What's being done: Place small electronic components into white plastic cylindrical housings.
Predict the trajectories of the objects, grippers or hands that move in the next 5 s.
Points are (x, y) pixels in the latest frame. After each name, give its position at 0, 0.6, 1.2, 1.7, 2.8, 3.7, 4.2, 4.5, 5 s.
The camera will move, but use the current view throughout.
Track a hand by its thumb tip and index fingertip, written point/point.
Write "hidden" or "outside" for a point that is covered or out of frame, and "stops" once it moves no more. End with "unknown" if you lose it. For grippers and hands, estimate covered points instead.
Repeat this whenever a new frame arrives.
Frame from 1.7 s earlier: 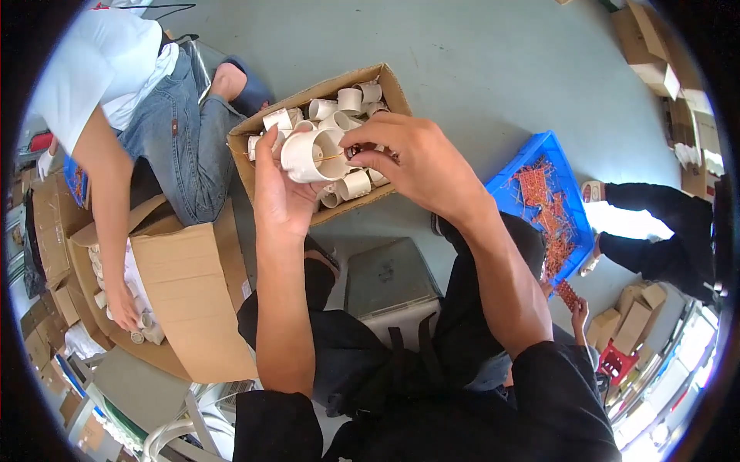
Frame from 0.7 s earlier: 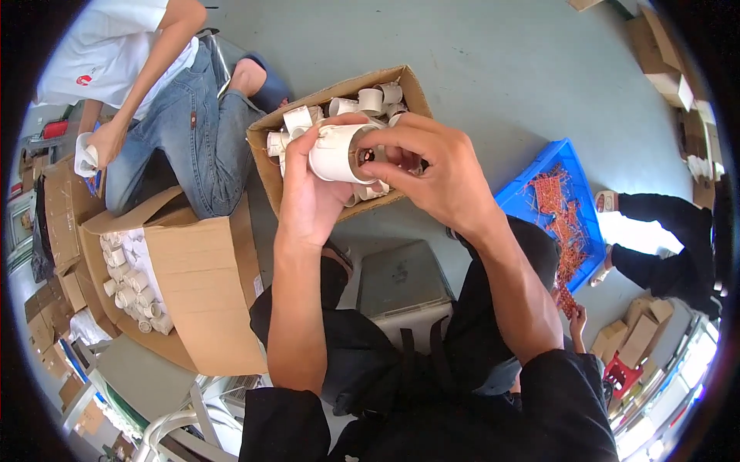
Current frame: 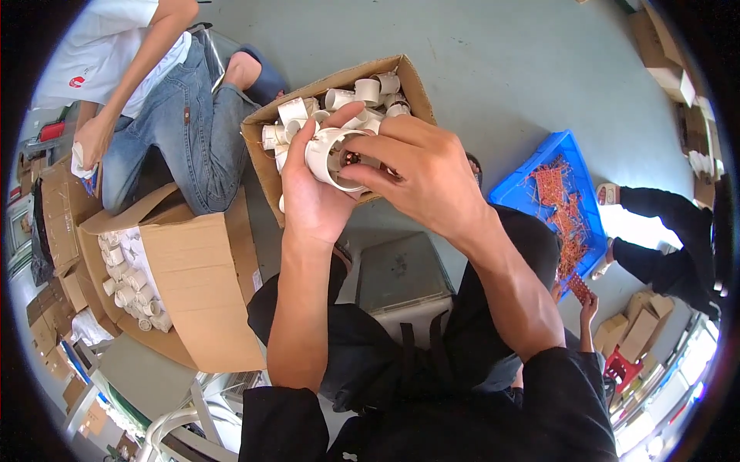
white plastic cylindrical housing: (339, 158) (340, 163) (339, 166) (338, 168) (350, 175) (356, 176) (359, 169) (382, 142) (371, 132)
small red wired circuit board: (351, 158) (342, 164) (340, 165) (337, 169) (348, 173) hidden hidden hidden hidden
left hand: (308, 124)/(358, 106) (315, 127)/(353, 115) (315, 129)/(337, 131) (312, 124)/(336, 134) (325, 138)/(354, 136) (315, 147)/(355, 147) (327, 145)/(357, 144) (345, 124)/(377, 125) (334, 117)/(366, 117)
right hand: (359, 174)/(361, 159) (354, 177)/(347, 157) (354, 175)/(350, 159) (357, 189)/(363, 170) (365, 187)/(367, 178) (374, 189)/(372, 179) (373, 183)/(368, 169) (391, 159)/(385, 149) (389, 142)/(384, 129)

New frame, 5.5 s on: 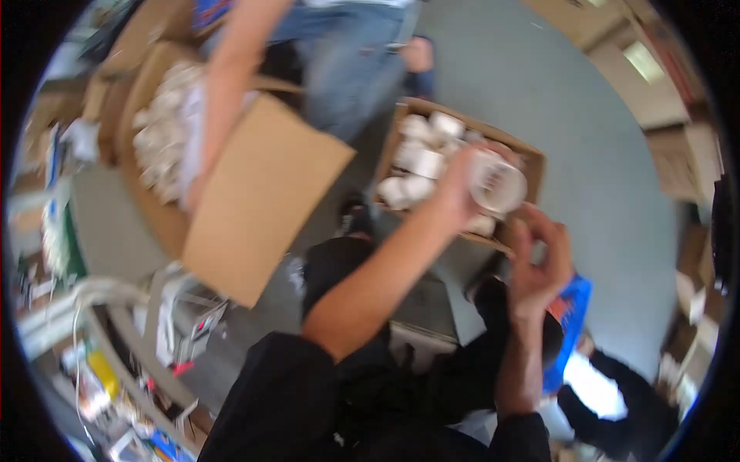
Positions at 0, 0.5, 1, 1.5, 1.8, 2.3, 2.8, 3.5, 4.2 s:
white plastic cylindrical housing: (497, 184) (500, 187) (504, 187) (507, 202) (514, 214) (505, 222) (500, 219) (508, 221) (511, 226)
small red wired circuit board: (494, 181) (499, 184) (502, 185) (506, 203) (512, 214) (505, 220) (505, 216) (515, 223) (517, 226)
left hand: (488, 147)/(502, 156) (503, 148)/(516, 166) (506, 148)/(520, 165) (510, 157)/(526, 182) (520, 172)/(533, 196) (510, 182)/(522, 202) (503, 178)/(517, 193) (513, 182)/(528, 203) (518, 186)/(533, 208)
right hand: (518, 227)/(529, 207) (638, 449)/(607, 458) (644, 424)/(591, 460) (550, 232)/(579, 206) (517, 221)/(550, 178) (506, 226)/(525, 192) (509, 221)/(527, 190) (516, 239)/(530, 229) (515, 242)/(529, 240)

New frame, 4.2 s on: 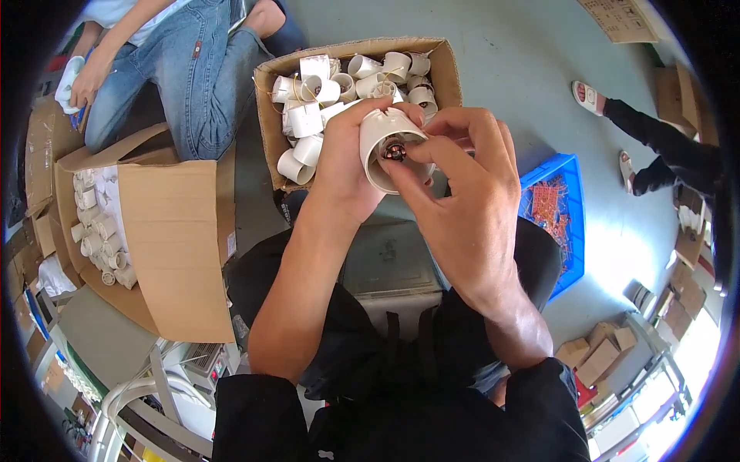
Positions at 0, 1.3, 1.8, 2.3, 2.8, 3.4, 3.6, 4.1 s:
white plastic cylindrical housing: (394, 151) (382, 145) (361, 103) (374, 59) (366, 81) (374, 100) (374, 104) (361, 118)
small red wired circuit board: (394, 150) hidden hidden hidden (362, 77) (371, 99) (371, 102) (361, 116)
left hand: (378, 95)/(414, 112) (356, 100)/(379, 102) (347, 80)/(370, 78) (338, 27)/(374, 29) (339, 33)/(368, 43) (342, 51)/(379, 60) (346, 51)/(375, 63) (318, 59)/(373, 70)
right hand: (405, 172)/(421, 160) (376, 155)/(374, 98) (373, 94)/(384, 70) (438, 43)/(439, 34) (465, 70)/(462, 51) (418, 103)/(437, 72) (407, 112)/(417, 82) (387, 139)/(393, 104)

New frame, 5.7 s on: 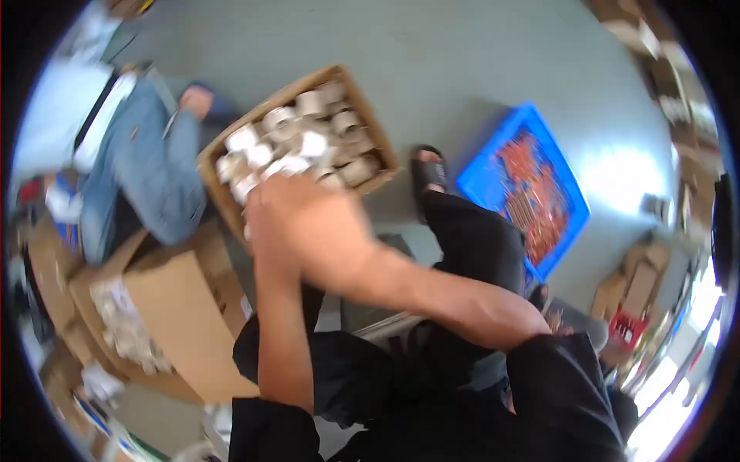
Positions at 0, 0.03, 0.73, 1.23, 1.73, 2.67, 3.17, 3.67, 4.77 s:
white plastic cylindrical housing: hidden hidden hidden hidden hidden hidden hidden (143, 363) (317, 208)
left hand: (275, 179)/(292, 168) (276, 180)/(291, 170) (324, 136)/(325, 151) (238, 215)/(240, 232) (179, 355)/(189, 357) (175, 352)/(171, 363) (172, 329)/(166, 331) (138, 340)/(133, 326) (302, 167)/(325, 160)
right hand: (284, 219)/(275, 191) (269, 234)/(255, 197) (267, 218)/(269, 202) (264, 165)/(298, 177) (269, 155)/(302, 166) (369, 291)/(361, 285) (371, 294)/(372, 287) (373, 251)/(366, 228) (522, 170)/(516, 174)

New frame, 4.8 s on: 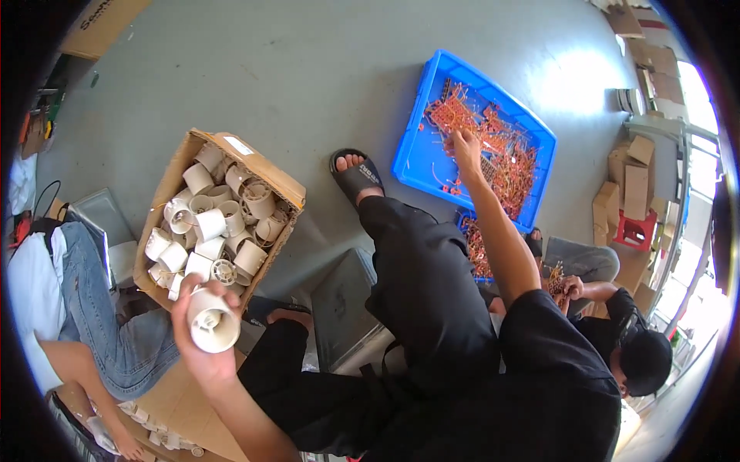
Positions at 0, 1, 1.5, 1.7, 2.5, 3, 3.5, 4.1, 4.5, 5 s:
white plastic cylindrical housing: (213, 321) (195, 328) (176, 353) (172, 350) (161, 317) (169, 316) (156, 312) (165, 321) (171, 319) (161, 317)
small red wired circuit board: hidden (166, 292) (142, 301) (147, 291) (126, 318) (136, 313) (152, 323) (155, 336) (161, 342) (152, 336)
left hand: (181, 293)/(200, 270) (154, 299)/(184, 272) (118, 321)/(140, 278) (116, 321)/(133, 282) (125, 311)/(140, 291) (132, 306)/(147, 293) (120, 314)/(128, 278) (117, 326)/(135, 287) (134, 317)/(146, 294) (125, 327)/(137, 291)
right hand: (455, 130)/(451, 137) (117, 254)/(140, 255) (135, 302)/(136, 290) (133, 283)/(141, 279) (118, 325)/(121, 301) (143, 330)/(135, 304) (163, 326)/(142, 315) (170, 343)/(156, 334) (181, 346)/(167, 340) (165, 342)/(149, 328)

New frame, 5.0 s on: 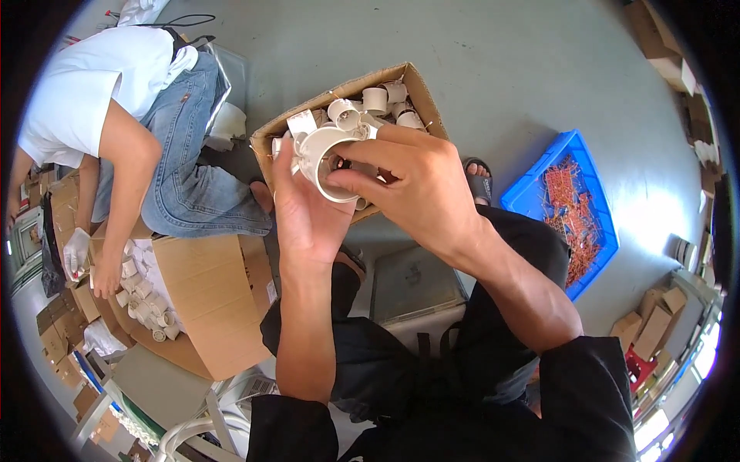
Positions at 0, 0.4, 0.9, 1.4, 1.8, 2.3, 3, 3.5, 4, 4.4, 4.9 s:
white plastic cylindrical housing: (332, 164) (333, 176) (337, 181) (341, 178) (342, 182) (358, 200) (346, 177) (352, 182) (347, 188) (345, 189) (352, 188)
small red wired circuit board: (340, 164) (340, 175) (339, 182) (345, 179) (343, 183) (343, 179) (342, 173) (351, 182) (343, 189) stops
left hand: (276, 145)/(325, 126) (302, 143)/(349, 113) (306, 146)/(339, 127) (311, 143)/(336, 141) (310, 143)/(340, 142) (321, 158)/(354, 144) (317, 148)/(343, 139) (325, 149)/(351, 143) (322, 154)/(348, 152) (319, 155)/(343, 151) (326, 151)/(350, 150)
right hand: (348, 179)/(348, 155) (354, 188)/(349, 172) (351, 203)/(358, 176) (355, 199)/(357, 171) (361, 196)/(350, 122) (365, 202)/(349, 167) (366, 190)/(358, 149) (371, 190)/(363, 170) (357, 201)/(356, 183) stops

